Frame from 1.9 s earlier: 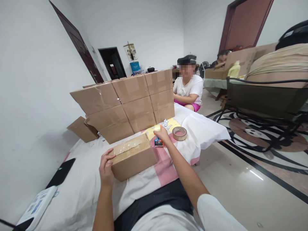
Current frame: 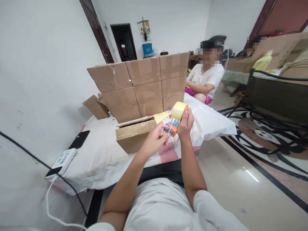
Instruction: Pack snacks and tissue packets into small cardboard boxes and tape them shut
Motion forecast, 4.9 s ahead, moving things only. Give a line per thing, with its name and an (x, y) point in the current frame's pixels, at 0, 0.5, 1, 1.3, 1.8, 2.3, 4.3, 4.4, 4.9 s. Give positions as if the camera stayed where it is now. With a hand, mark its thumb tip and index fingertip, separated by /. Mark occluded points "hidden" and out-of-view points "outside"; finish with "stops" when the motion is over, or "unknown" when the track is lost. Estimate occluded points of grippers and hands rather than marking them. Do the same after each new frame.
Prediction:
orange and blue tape dispenser: (176, 119) (179, 122) (180, 122) (179, 124) (173, 125) (171, 126) stops
left hand: (171, 135)/(170, 131) (173, 138)/(168, 127) (173, 139)/(167, 127) (172, 138)/(167, 126) (169, 139)/(165, 125) (167, 142)/(164, 127) (165, 143)/(167, 148) stops
right hand: (188, 110)/(181, 114) (193, 110)/(186, 111) (194, 112)/(187, 113) (194, 112)/(187, 114) (186, 113)/(180, 115) unknown

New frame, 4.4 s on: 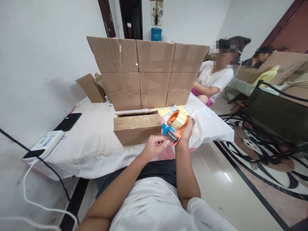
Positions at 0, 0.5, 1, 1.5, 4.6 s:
left hand: (170, 142)/(170, 147) (170, 144)/(168, 148) (168, 144)/(165, 150) (168, 142)/(165, 147) (158, 136)/(158, 148)
right hand: (190, 116)/(178, 116) (193, 115)/(181, 115) (190, 114)/(178, 114) (191, 114)/(179, 114) (185, 113)/(184, 111)

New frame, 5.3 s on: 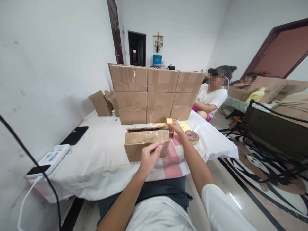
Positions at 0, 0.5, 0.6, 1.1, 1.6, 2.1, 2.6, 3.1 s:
small brown cardboard box: (144, 143) (144, 143) (144, 143) (144, 143) (148, 144) (149, 143) (148, 143) (151, 142)
left hand: (161, 145)/(164, 143) (156, 145)/(162, 147) (156, 147)/(161, 150) (145, 142)/(148, 141) (142, 138)/(144, 129) (148, 143)/(147, 133) (149, 145)/(151, 138) (149, 146)/(152, 138)
right hand: (168, 122)/(171, 120) (158, 147)/(155, 143) (157, 148)/(154, 144) (163, 138)/(163, 141) (148, 128)/(149, 129) (149, 131)/(149, 131) (149, 132)/(151, 131) (167, 146)/(168, 129)

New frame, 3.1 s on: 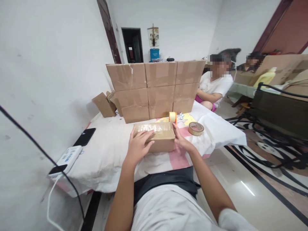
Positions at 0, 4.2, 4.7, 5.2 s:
small brown cardboard box: (155, 137) (200, 104) stops
small brown cardboard box: (105, 105) hidden (147, 133) (154, 133)

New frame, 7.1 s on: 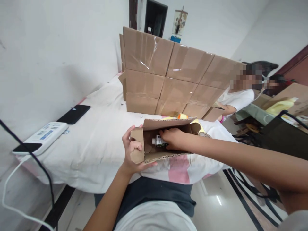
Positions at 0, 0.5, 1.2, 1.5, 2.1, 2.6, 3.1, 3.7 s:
small brown cardboard box: (164, 141) (161, 137) (166, 135) (169, 136) (169, 139) (170, 140) stops
left hand: (157, 163)/(141, 150) (156, 157)/(141, 147) (149, 138)/(142, 120) (150, 137)/(144, 121) (149, 131)/(142, 116) (149, 132)/(152, 123) (151, 132)/(154, 127) (152, 133)/(154, 132)

